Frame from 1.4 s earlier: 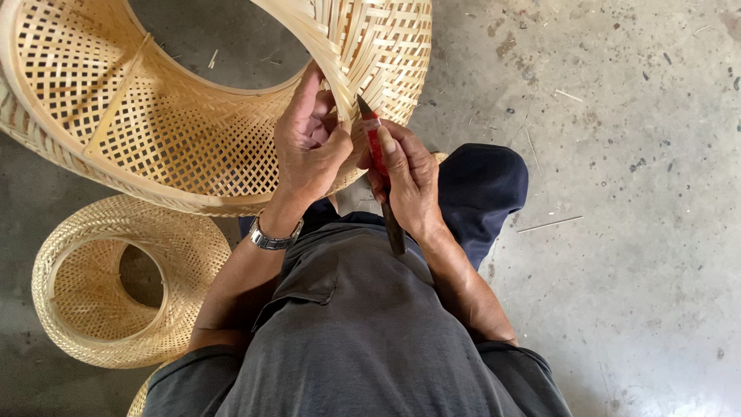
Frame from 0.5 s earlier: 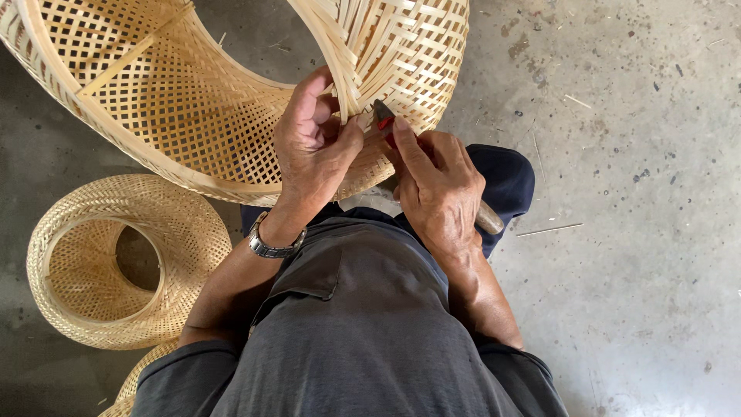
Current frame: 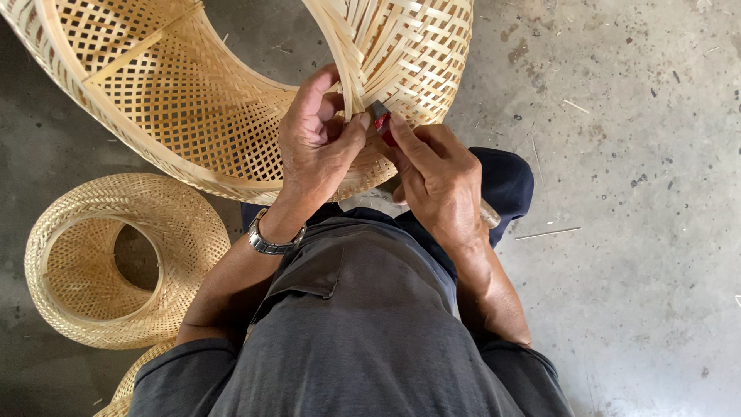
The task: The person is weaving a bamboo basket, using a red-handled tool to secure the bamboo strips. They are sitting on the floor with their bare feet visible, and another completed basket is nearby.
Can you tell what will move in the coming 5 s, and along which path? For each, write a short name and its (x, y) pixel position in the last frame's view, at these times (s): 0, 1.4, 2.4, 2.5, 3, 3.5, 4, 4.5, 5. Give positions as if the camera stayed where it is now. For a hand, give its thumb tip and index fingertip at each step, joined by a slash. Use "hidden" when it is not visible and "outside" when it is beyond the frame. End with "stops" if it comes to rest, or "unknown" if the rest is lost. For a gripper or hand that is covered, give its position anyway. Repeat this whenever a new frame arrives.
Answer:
large ring-shaped woven bamboo basket: (234, 95) (227, 94) (240, 106) (240, 108) (242, 110) (234, 106) (240, 99) (237, 99) (232, 98)
knife with red-wrapped handle: (408, 148) (400, 151) (411, 150) (416, 141) (427, 112) (453, 102) (432, 183) (421, 179) (412, 168)
left hand: (367, 113)/(341, 63) (348, 107)/(330, 61) (369, 126)/(345, 80) (371, 124)/(348, 84) (375, 125)/(358, 70) (379, 126)/(364, 67) (376, 128)/(359, 72) stops
right hand: (395, 152)/(391, 120) (378, 155)/(381, 117) (386, 156)/(389, 116) (387, 150)/(391, 109) (396, 129)/(402, 94) (409, 118)/(404, 91) (417, 162)/(411, 178) (409, 155)/(395, 162) (397, 156)/(403, 158)

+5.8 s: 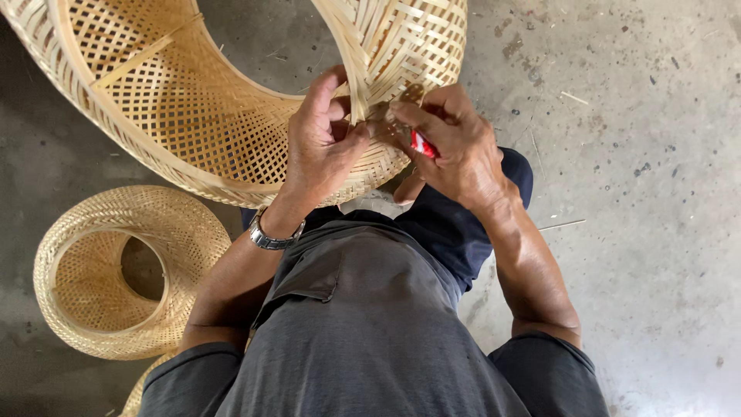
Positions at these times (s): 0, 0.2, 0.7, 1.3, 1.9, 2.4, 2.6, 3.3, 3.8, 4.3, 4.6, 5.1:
large ring-shaped woven bamboo basket: (234, 102) (236, 101) (244, 103) (243, 103) (244, 99) (252, 102) (255, 101) (260, 104) stops
knife with red-wrapped handle: (425, 145) (432, 124) (424, 112) (422, 105) (440, 116) (473, 132) (456, 154) (418, 160) (416, 162) (416, 158) (415, 157) (409, 158)
left hand: (365, 117)/(353, 64) (368, 116)/(358, 69) (365, 115)/(361, 61) (373, 117)/(364, 63) (366, 113)/(356, 62) (360, 107)/(345, 84) (367, 113)/(348, 89) (371, 122)/(355, 91) (363, 121)/(353, 91) (363, 125)/(355, 90) (365, 128)/(359, 101) (365, 136)/(365, 102)
right hand: (396, 140)/(400, 107) (396, 134)/(400, 95) (397, 129)/(392, 88) (396, 123)/(394, 85) (400, 117)/(404, 91) (414, 142)/(452, 84) (409, 146)/(436, 104) (395, 165)/(392, 112) (394, 178)/(386, 115) (391, 157)/(390, 111) (389, 155)/(391, 119) (385, 158)/(389, 130)

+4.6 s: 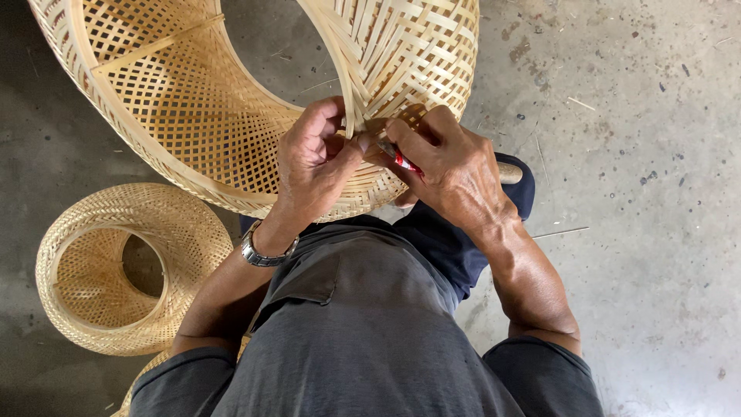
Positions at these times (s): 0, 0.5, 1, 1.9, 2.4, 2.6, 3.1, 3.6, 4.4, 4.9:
knife with red-wrapped handle: (415, 163) (408, 164) (471, 158) (465, 161) (464, 163) (462, 162) (430, 179) (398, 163) (398, 162) (404, 161)
left hand: (364, 133)/(359, 105) (365, 141)/(365, 107) (356, 135)/(354, 108) (374, 122)/(367, 113) (379, 125)/(373, 111) (381, 124)/(375, 110) (379, 136)/(377, 112) (378, 145)/(376, 116) stops
right hand: (388, 160)/(391, 124) (385, 164)/(389, 135) (442, 141)/(477, 103) (428, 150)/(467, 107) (430, 148)/(466, 107) (430, 145)/(464, 108) (419, 178)/(417, 175) (391, 160)/(402, 169) (391, 158)/(400, 169) (397, 160)/(405, 176)

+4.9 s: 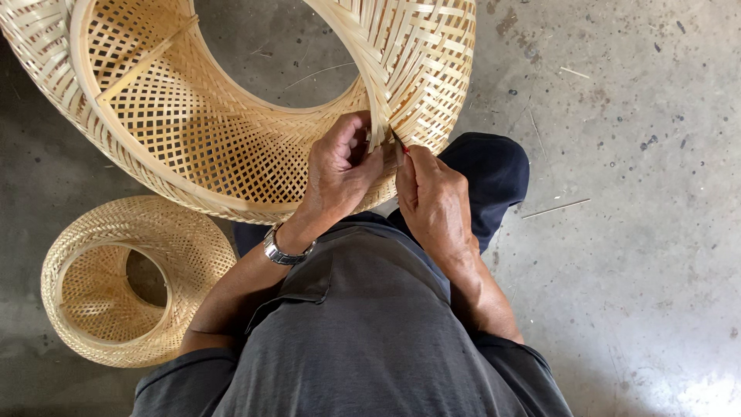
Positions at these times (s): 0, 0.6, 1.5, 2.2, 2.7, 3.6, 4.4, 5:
knife with red-wrapped handle: (409, 160) (440, 166) (416, 183) (407, 183) (409, 172) (395, 157) (389, 153) (409, 162)
left hand: (381, 144)/(380, 120) (370, 137)/(365, 133) (360, 129)/(362, 125) (363, 129)/(362, 123) (363, 132)/(362, 120) (362, 132)/(365, 117) (365, 134)/(365, 115) (363, 130)/(365, 111)
right hand: (401, 159)/(410, 175) (428, 163)/(438, 145) (393, 187)/(411, 168) (386, 184)/(397, 165) (389, 175)/(403, 141) (390, 161)/(392, 151) (384, 159)/(389, 146) (386, 174)/(402, 132)

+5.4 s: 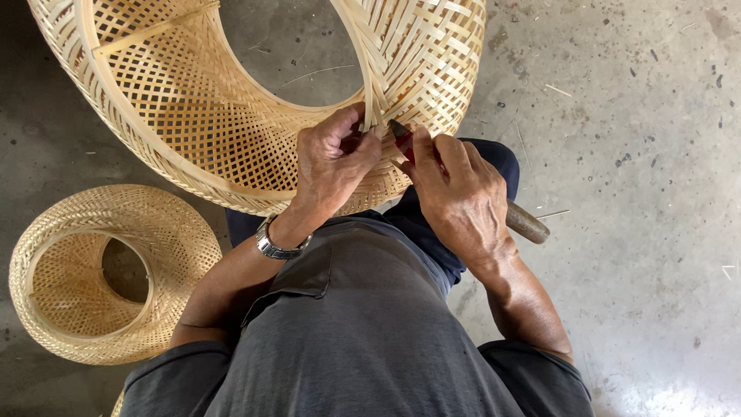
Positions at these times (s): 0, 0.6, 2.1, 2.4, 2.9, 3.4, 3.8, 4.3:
knife with red-wrapped handle: (434, 164) (431, 152) (421, 155) (421, 152) (424, 159) (434, 165) (430, 161) (427, 152)
left hand: (377, 129)/(378, 111) (378, 130)/(375, 103) (366, 120)/(374, 96) (363, 123)/(371, 91) (360, 121)/(365, 96) (367, 121)/(372, 99) stops
right hand: (409, 166)/(422, 130) (406, 164)/(416, 124) (395, 149)/(411, 137) (395, 161)/(403, 141) (398, 161)/(404, 142) (408, 156)/(409, 122) (410, 151)/(408, 131) (406, 169)/(406, 125)

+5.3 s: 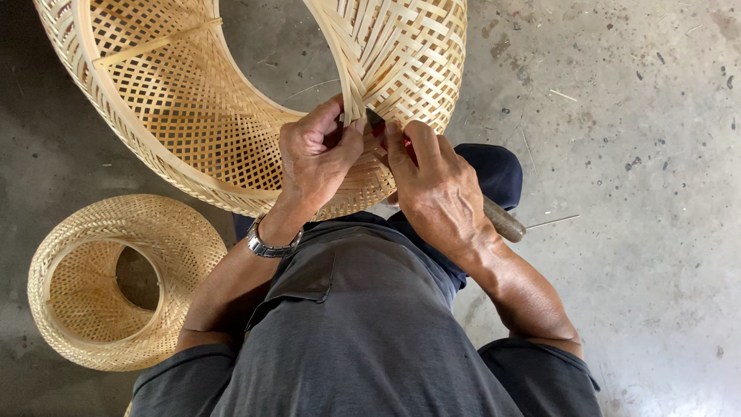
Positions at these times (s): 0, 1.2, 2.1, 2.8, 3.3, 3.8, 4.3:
large ring-shaped woven bamboo basket: (249, 104) (257, 110) (254, 115) (256, 119) (273, 129) (287, 132) (296, 130)
knife with red-wrapped handle: (415, 155) (409, 129) (486, 128) (459, 153) (458, 168) (463, 211) (458, 221)
left hand: (359, 121)/(362, 89) (363, 125)/(367, 99) (347, 115)/(346, 88) (340, 131)/(341, 114) (368, 142)/(369, 119) (389, 162)/(388, 147) (387, 168)/(390, 150)
right hand: (398, 154)/(396, 115) (387, 135)/(384, 104) (447, 106)/(465, 79) (419, 137)/(453, 87) (426, 155)/(448, 118) (437, 197)/(461, 172) (445, 216)/(455, 198)

